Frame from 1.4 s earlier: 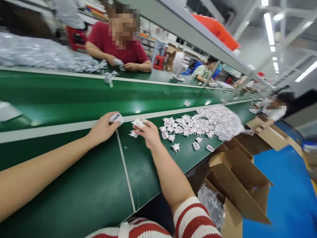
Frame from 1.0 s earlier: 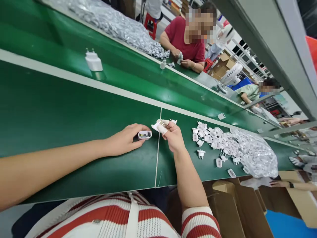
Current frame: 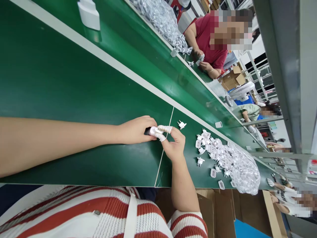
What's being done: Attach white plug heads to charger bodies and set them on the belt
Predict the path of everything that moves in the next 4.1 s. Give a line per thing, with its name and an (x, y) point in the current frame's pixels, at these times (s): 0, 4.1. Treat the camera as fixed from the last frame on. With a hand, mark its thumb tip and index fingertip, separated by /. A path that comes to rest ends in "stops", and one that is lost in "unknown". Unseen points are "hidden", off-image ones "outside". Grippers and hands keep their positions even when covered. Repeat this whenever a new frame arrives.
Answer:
white charger body: (150, 132) (142, 117)
white two-pin plug head: (155, 132) (141, 113)
left hand: (158, 137)/(155, 135) (150, 129)/(145, 129)
right hand: (158, 132)/(158, 128) (142, 126)/(149, 115)

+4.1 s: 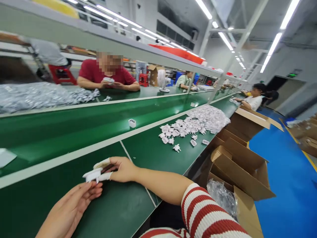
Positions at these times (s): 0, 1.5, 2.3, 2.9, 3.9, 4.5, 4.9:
white charger body: (92, 177) outside outside hidden hidden hidden hidden
white two-pin plug head: (93, 173) outside outside hidden hidden hidden hidden
white charger body: (132, 123) (109, 127) (82, 187) (81, 191) (80, 192) (79, 201) (82, 201)
white two-pin plug head: hidden (123, 144) (98, 167) (85, 185) (89, 185) (79, 205) (75, 208)
left hand: (98, 180)/(99, 183) (118, 127)/(109, 126) (101, 182)/(95, 172) (95, 184)/(97, 180) (87, 189)/(94, 176) (49, 210)/(80, 188) (51, 206)/(81, 191)
right hand: (95, 183)/(95, 169) (122, 143)/(124, 143) (97, 168)/(101, 162) (90, 181)/(88, 177) (88, 189)/(85, 178) (90, 196)/(76, 191) (88, 198)/(70, 194)

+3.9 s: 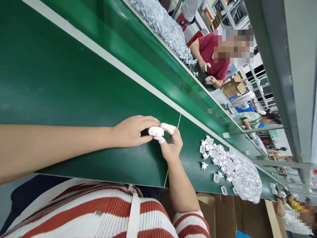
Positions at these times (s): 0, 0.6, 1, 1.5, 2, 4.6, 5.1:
white charger body: (153, 131) (151, 135) (151, 136) (150, 137) (149, 136) (147, 82) (140, 67)
white two-pin plug head: (157, 131) (154, 144) (153, 144) (150, 145) (153, 143) (147, 78) (139, 62)
left hand: (154, 132)/(160, 128) (148, 129)/(160, 132) (152, 129)/(160, 135) (152, 130)/(157, 137) (154, 124)/(159, 134) (158, 97)/(153, 87) (170, 91)/(168, 65)
right hand: (156, 134)/(160, 126) (157, 141)/(159, 133) (155, 142)/(159, 132) (154, 142)/(157, 134) (156, 141)/(160, 131) (193, 138)/(200, 141) (196, 139)/(198, 132)

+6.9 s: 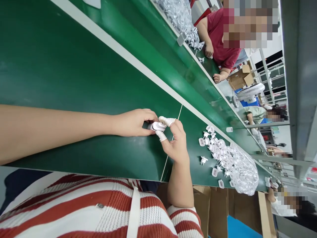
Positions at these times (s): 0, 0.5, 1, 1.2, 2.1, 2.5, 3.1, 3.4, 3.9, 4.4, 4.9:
white charger body: (153, 127) (150, 126) (149, 126) (149, 126) (148, 125) (153, 123) (155, 131) (155, 131) (161, 125) (181, 116) (157, 32)
white two-pin plug head: (158, 126) (154, 126) (152, 125) (152, 125) (153, 125) (158, 123) (162, 136) (161, 135) (165, 127) (190, 115) (163, 26)
left hand: (156, 132)/(155, 129) (157, 131)/(156, 128) (156, 131)/(157, 128) (156, 131)/(156, 128) (156, 131)/(156, 127) (159, 129)/(160, 124) (153, 135)/(167, 131) (149, 128)/(164, 130) (151, 131)/(164, 123) (160, 105)/(156, 97) (154, 45)/(148, 38)
right hand: (160, 129)/(159, 119) (161, 127)/(159, 123) (161, 129)/(158, 124) (161, 128)/(158, 125) (164, 129)/(159, 129) (158, 129)/(164, 117) (160, 138)/(165, 130) (159, 138)/(165, 129) (158, 132)/(163, 124) (192, 130)/(202, 129) (190, 124)/(194, 120)

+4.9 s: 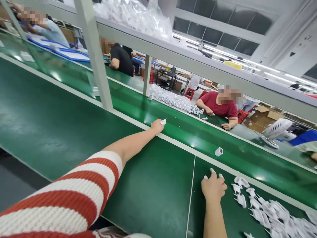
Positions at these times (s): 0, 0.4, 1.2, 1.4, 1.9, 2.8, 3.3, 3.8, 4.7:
white charger body: (219, 152) (219, 152) (199, 155) (180, 175) (166, 179) (157, 174) (157, 175) (159, 174) (156, 175)
white two-pin plug head: hidden (202, 174) (209, 171) (201, 168) (180, 171) (164, 175) (165, 176) (167, 175) (165, 182)
left hand: (165, 123)/(162, 122) (179, 135)/(181, 128) (197, 157)/(197, 153) (176, 176)/(177, 169) (170, 186)/(172, 176) (167, 181)/(167, 179) (166, 181)/(167, 179) (167, 181)/(168, 179) (156, 186)/(167, 172)
right hand: (208, 176)/(211, 170) (206, 168)/(205, 164) (211, 165)/(207, 165) (203, 166)/(204, 161) (178, 172)/(183, 167) (168, 176)/(169, 172) (169, 176)/(171, 175) (165, 178)/(173, 164) (168, 186)/(171, 176)

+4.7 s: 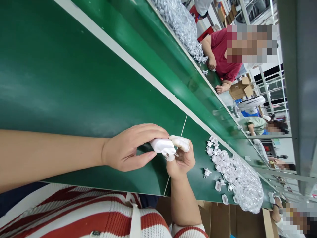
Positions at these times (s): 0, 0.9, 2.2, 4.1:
white charger body: (158, 144) (159, 146) (159, 154) (178, 82)
white two-pin plug head: (166, 149) (163, 153) (158, 164) (181, 76)
left hand: (154, 153)/(173, 141) (153, 145)/(172, 142) (155, 155)/(174, 149) unknown
right hand: (167, 152)/(172, 141) (165, 153)/(171, 144) (175, 157)/(179, 150) (174, 127)/(175, 119)

